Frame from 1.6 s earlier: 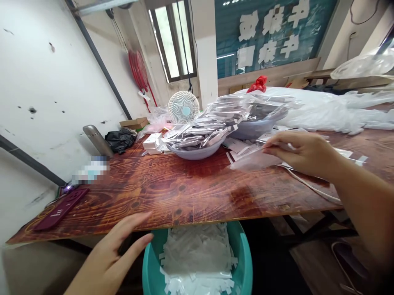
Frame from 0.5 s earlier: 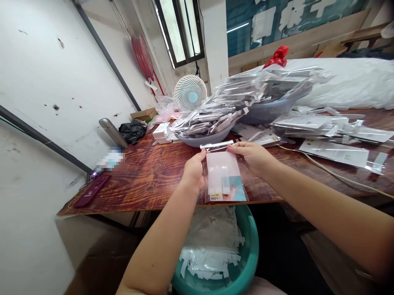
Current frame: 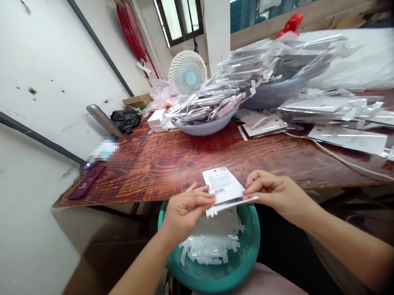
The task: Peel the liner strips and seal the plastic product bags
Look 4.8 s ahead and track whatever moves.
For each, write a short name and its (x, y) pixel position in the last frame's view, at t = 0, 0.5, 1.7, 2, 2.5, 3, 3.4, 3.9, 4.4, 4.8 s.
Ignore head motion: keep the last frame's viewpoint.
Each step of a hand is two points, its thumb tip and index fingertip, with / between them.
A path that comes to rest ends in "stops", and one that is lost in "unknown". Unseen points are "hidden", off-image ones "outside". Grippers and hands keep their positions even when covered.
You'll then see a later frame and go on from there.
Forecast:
clear product bag with printed card: (224, 188) (219, 198) (210, 195) (202, 186) (202, 167) (188, 172) (198, 169) (174, 164) (178, 167) (178, 165)
white liner strip: (231, 205) (225, 219) (216, 213) (212, 206) (211, 200) (209, 193) (207, 187) hidden hidden hidden
left hand: (210, 203)/(215, 200) (215, 227)/(210, 230) (210, 217)/(218, 230) (207, 212)/(211, 220) (194, 206)/(205, 206) (196, 203)/(201, 212) (191, 193)/(195, 192) (185, 189)/(191, 194) (188, 194)/(192, 198) (190, 191)/(196, 196)
right hand: (244, 199)/(246, 196) (243, 216)/(245, 214) (230, 207)/(241, 211) (221, 205)/(226, 193) (201, 202)/(201, 207) (198, 199)/(203, 205) (221, 187)/(226, 188) (219, 216)/(219, 219) (209, 184)/(210, 173) (202, 172)/(209, 169)

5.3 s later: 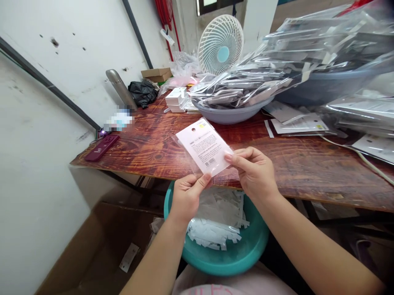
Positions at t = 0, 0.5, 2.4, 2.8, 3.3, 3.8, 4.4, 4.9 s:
clear product bag with printed card: (204, 148) (213, 153) hidden hidden hidden hidden hidden hidden
clear product bag with printed card: (299, 125) (299, 125) (277, 131) (249, 145) (251, 165) (244, 163) (236, 165) (236, 167)
white liner strip: hidden hidden hidden (254, 103) (254, 117) (244, 129) (240, 136) (239, 137)
left hand: (210, 174)/(213, 173) (211, 169)/(214, 164) unknown
right hand: (228, 157)/(239, 161) (235, 174)/(250, 175) (311, 137)/(311, 140) (277, 162)/(275, 165) (277, 132)/(271, 127) (271, 128)/(264, 132) (277, 126)/(273, 124) (292, 124)/(289, 124)

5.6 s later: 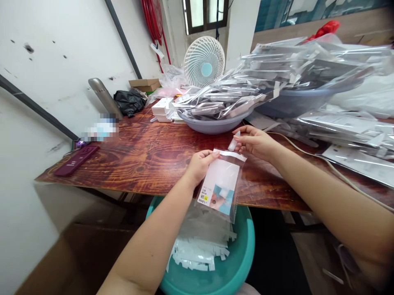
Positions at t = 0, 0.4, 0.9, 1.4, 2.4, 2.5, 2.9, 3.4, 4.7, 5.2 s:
clear product bag with printed card: (220, 184) (221, 179) (219, 183) (221, 185) (220, 177) (220, 177) (221, 175) (221, 176) (219, 175) (217, 174)
white liner strip: (230, 154) (229, 151) (229, 155) (228, 156) (225, 147) (224, 148) (223, 144) (222, 145) (216, 144) (214, 144)
small translucent packet: (234, 142) (227, 152) (225, 165) hidden hidden hidden hidden hidden hidden hidden
left hand: (222, 152)/(220, 158) (220, 151)/(219, 154) (223, 151)/(224, 156) (224, 150)/(223, 155) (214, 146)/(214, 152) (214, 145)/(213, 152) (213, 145)/(211, 151) (212, 145)/(211, 151) (205, 143)/(204, 153) (201, 144)/(199, 147)
right hand: (234, 139)/(236, 134) (234, 145)/(230, 145) (231, 156)/(232, 155) (228, 165)/(221, 164) (227, 165)/(221, 163) (227, 165)/(219, 164) (229, 159)/(230, 160) (226, 165)/(227, 163) (223, 151)/(222, 155) (220, 150)/(222, 150)

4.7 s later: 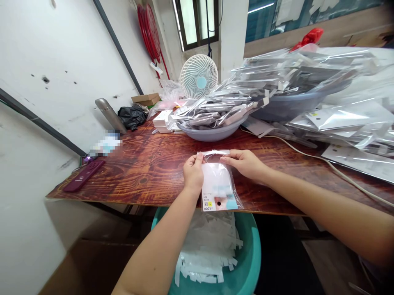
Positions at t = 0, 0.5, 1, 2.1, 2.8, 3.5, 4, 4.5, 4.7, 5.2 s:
clear product bag with printed card: (219, 183) (217, 182) (212, 170) (223, 215) (221, 217) (222, 213) (220, 219) (205, 214) (211, 204) (215, 199)
white liner strip: (214, 152) (212, 152) (206, 137) (235, 247) (228, 246) (230, 234) (230, 241) (213, 230) (222, 224) (228, 221)
left hand: (202, 152)/(203, 162) (199, 153)/(198, 156) (190, 141)/(189, 144) (200, 251)/(218, 248) (213, 251)/(207, 252) (217, 241)/(205, 250) (219, 250)/(224, 248) (211, 239)/(212, 254) (210, 234)/(213, 249) (216, 228)/(218, 238)
right hand: (220, 159)/(220, 163) (218, 158)/(220, 158) (215, 145)/(218, 146) (247, 236)/(249, 238) (245, 247)/(249, 247) (245, 234)/(251, 237) (241, 238)/(251, 241) (267, 210)/(286, 226) (268, 211)/(270, 209) (249, 222)/(251, 210)

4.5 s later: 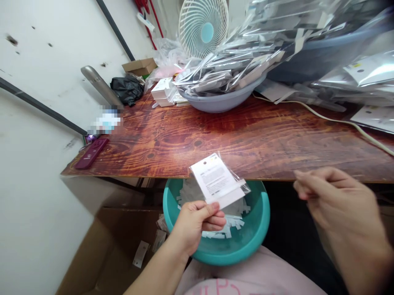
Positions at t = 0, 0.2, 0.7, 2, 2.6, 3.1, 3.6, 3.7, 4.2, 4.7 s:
clear product bag with printed card: (217, 181) (224, 172) (229, 166) (218, 158) (200, 156) (200, 155) (200, 162) (200, 162) (234, 160) (170, 155)
white liner strip: (227, 195) (236, 189) (244, 186) hidden hidden hidden hidden hidden hidden (226, 224)
left hand: (225, 202)/(225, 214) (225, 198)/(227, 211) (231, 193)/(232, 202) (220, 192)/(228, 200) (210, 191)/(217, 195) (206, 189)/(214, 192) (212, 194)/(218, 198) (212, 195)/(218, 198) (216, 198)/(226, 198) (187, 177)/(189, 181)
right hand: (287, 174)/(306, 188) (291, 174)/(292, 173) (267, 186)/(271, 174) (227, 189)/(224, 192) (215, 187)/(217, 192) (213, 187)/(213, 191) (217, 191)/(221, 197) (217, 192)/(222, 198) (236, 200)/(229, 205) (243, 224)/(230, 229)

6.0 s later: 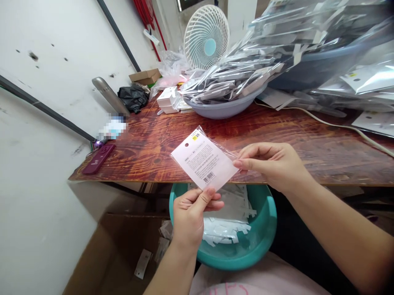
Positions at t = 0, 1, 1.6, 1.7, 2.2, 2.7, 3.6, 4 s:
clear product bag with printed card: (204, 161) (216, 166) (231, 164) (229, 167) (223, 172) (214, 169) (228, 198) (236, 203)
left hand: (213, 187)/(215, 191) (226, 189)/(227, 194) (236, 192)/(236, 186) (237, 192)/(235, 178) (222, 180)/(225, 174) (214, 187)/(212, 183) (220, 208)/(217, 174) (242, 205)/(228, 211)
right hand: (237, 164)/(241, 161) (241, 166)/(252, 167) (257, 167)/(273, 175) (257, 172)/(274, 180) (244, 183)/(262, 190) (241, 179)/(255, 184) (246, 198)/(256, 193) (248, 198)/(250, 192)

